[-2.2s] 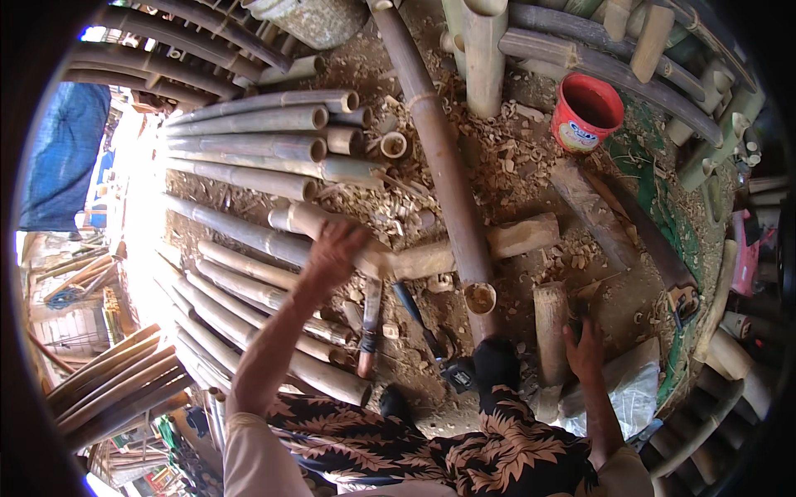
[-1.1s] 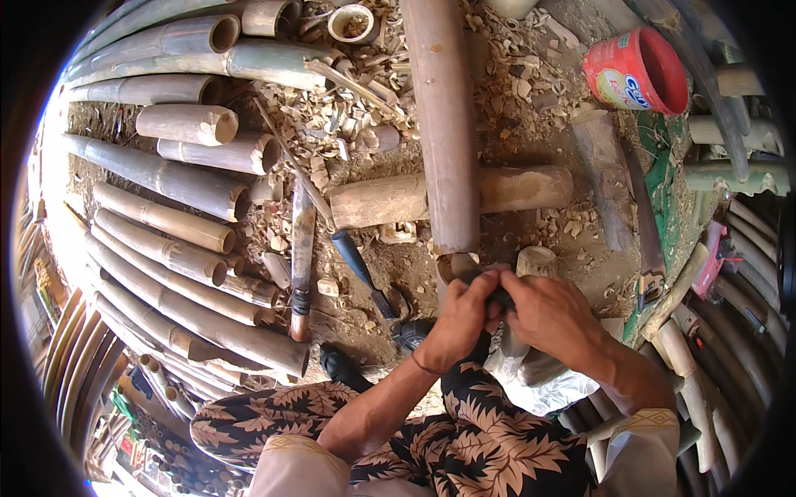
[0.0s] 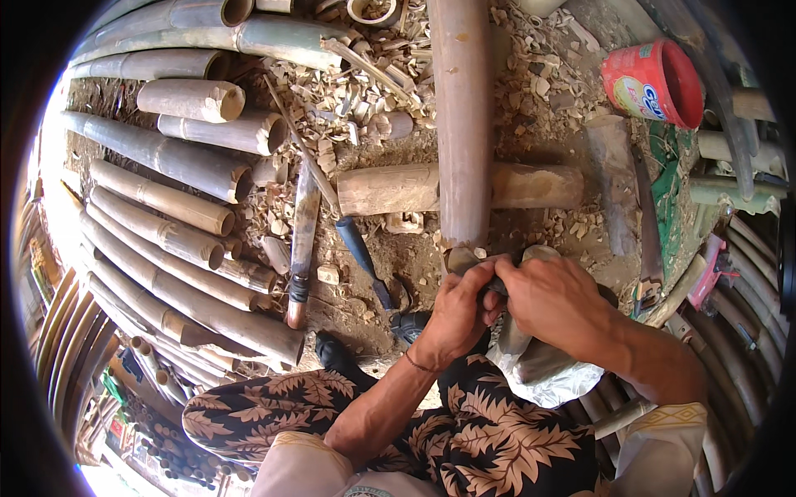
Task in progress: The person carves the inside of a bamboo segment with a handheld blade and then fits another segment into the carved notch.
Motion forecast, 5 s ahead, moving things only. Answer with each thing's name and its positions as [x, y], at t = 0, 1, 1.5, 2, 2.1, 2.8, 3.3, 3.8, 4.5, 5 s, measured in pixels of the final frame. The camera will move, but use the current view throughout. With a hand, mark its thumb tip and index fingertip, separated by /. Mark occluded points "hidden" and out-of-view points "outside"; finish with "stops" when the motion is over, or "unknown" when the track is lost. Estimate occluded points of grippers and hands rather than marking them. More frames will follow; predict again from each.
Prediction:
dark-handled carving knife: [500, 287] [534, 207] [459, 323] [418, 287] [405, 295] [427, 288] [486, 268] [455, 322] [420, 280] [469, 270]
left hand: [485, 261]/[507, 270] [448, 256]/[469, 258] [435, 369]/[428, 328] [384, 310]/[371, 291] [387, 323]/[371, 305] [389, 307]/[380, 300] [467, 243]/[452, 249] [437, 361]/[429, 338] [379, 290]/[373, 285] [436, 276]/[433, 263]
right hand: [515, 296]/[510, 276] [477, 279]/[488, 270] [456, 310]/[442, 323] [428, 269]/[405, 280] [411, 276]/[394, 292] [437, 270]/[413, 288] [494, 253]/[478, 246] [454, 306]/[456, 305] [433, 271]/[411, 272] [484, 261]/[466, 261]

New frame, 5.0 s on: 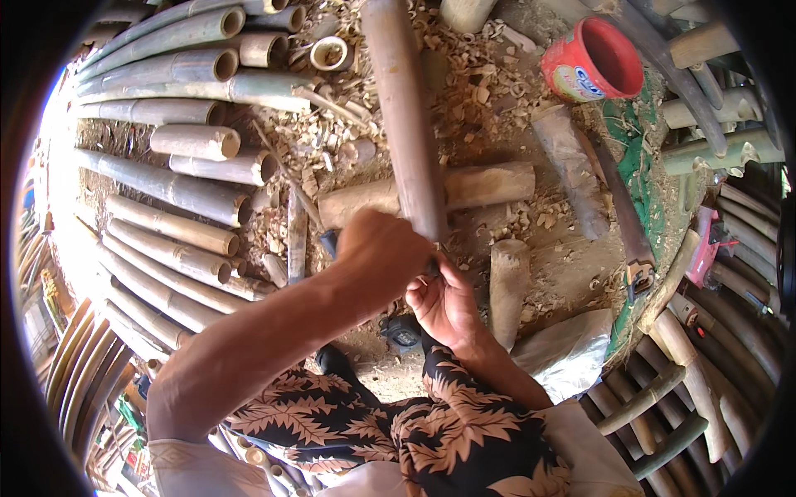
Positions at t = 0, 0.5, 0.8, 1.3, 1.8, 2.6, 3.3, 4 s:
dark-handled carving knife: [429, 265] [439, 315] [396, 299] [373, 225] [424, 381] [443, 321] [498, 275] [450, 368]
left hand: [399, 272]/[396, 262] [455, 346]/[435, 332] [400, 325]/[386, 319] [407, 250]/[404, 247] [434, 362]/[415, 340] [459, 278]/[424, 258] [456, 276]/[428, 255] [449, 284]/[434, 256]
right hand: [443, 256]/[425, 258] [446, 290]/[447, 297] [398, 294]/[396, 298] [452, 249]/[430, 248] [459, 364]/[456, 338] [467, 251]/[478, 239] [515, 223]/[521, 220] [454, 359]/[451, 352]

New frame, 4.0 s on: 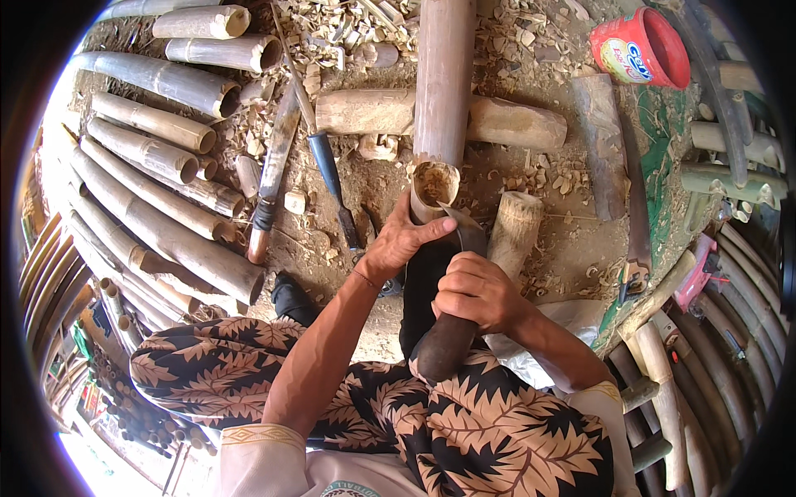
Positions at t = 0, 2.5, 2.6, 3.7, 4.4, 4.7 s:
dark-handled carving knife: [458, 311] [564, 245] stops
short bamboo segment: [200, 22] [431, 166] [446, 186] [449, 251] [446, 245] [440, 246]
wooden club mallet: [511, 236] [505, 233] [506, 232] [663, 411] [646, 438] [630, 454]
left hand: [454, 221]/[438, 192] [468, 264]/[505, 81] [478, 272]/[516, 97] [533, 332]/[562, 251] [519, 331]/[554, 256] [511, 334]/[546, 261]
right hand: [443, 313]/[443, 303] [474, 275]/[520, 260] [474, 275]/[518, 258] [513, 428]/[625, 383] [516, 420]/[610, 395] [509, 425]/[551, 393]

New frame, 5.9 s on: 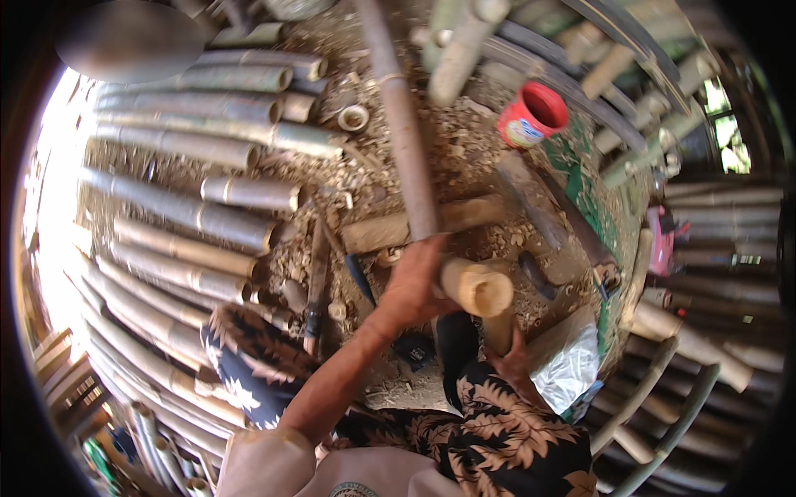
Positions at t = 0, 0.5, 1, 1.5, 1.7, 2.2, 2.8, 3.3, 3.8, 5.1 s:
dark-handled carving knife: [536, 276] [536, 276] [550, 269] [567, 261] [563, 280] [476, 302] [475, 287] [473, 281] [463, 285] [412, 272]
short bamboo segment: [458, 278] [393, 305] [309, 182] [272, 180] [288, 176] stops
wooden club mallet: [499, 331] [491, 295] stops
left hand: [455, 304]/[445, 240] [466, 333]/[430, 266] [375, 198]/[383, 146] [339, 276]/[337, 249] [455, 352]/[447, 335] [472, 278]/[469, 302] [466, 275]/[469, 289] [463, 270]/[472, 289] [454, 293]/[467, 293] [387, 279]/[386, 270]
right hand: [490, 346]/[518, 315] [450, 325]/[438, 309] [516, 201]/[524, 180] [562, 274]/[579, 238] [553, 310]/[557, 268] [472, 315]/[473, 294] [477, 296]/[475, 284] [477, 287]/[475, 276] [461, 290]/[472, 286] [432, 262]/[417, 266]

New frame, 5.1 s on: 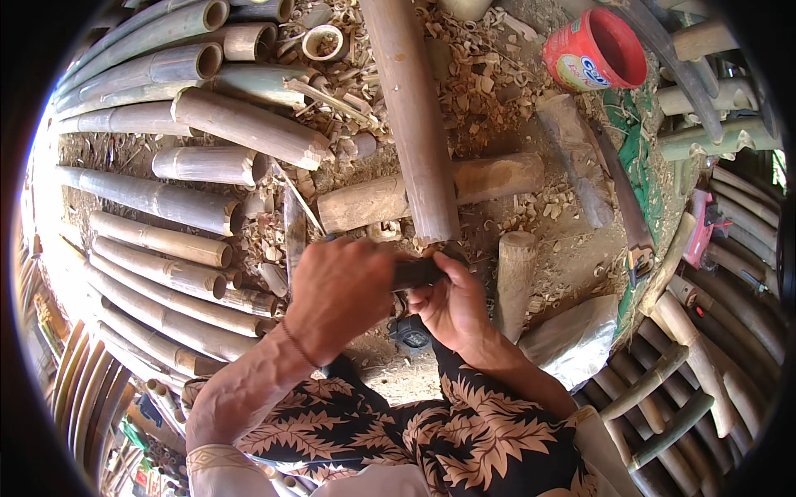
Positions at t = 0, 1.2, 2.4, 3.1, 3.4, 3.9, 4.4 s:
dark-handled carving knife: [413, 272] [430, 321] [448, 251] [455, 321] [452, 306] [438, 324] [433, 318]
left hand: [379, 277]/[378, 265] [411, 348]/[404, 333] [419, 253]/[417, 247] [458, 350]/[443, 328] [427, 338]/[418, 313] [398, 339]/[399, 331] [411, 351]/[408, 330]
right hand: [442, 253]/[422, 259] [436, 296]/[432, 310] [467, 247]/[446, 242] [447, 299]/[449, 310] [444, 291]/[438, 297] [440, 314]/[432, 315] [439, 298]/[430, 306]

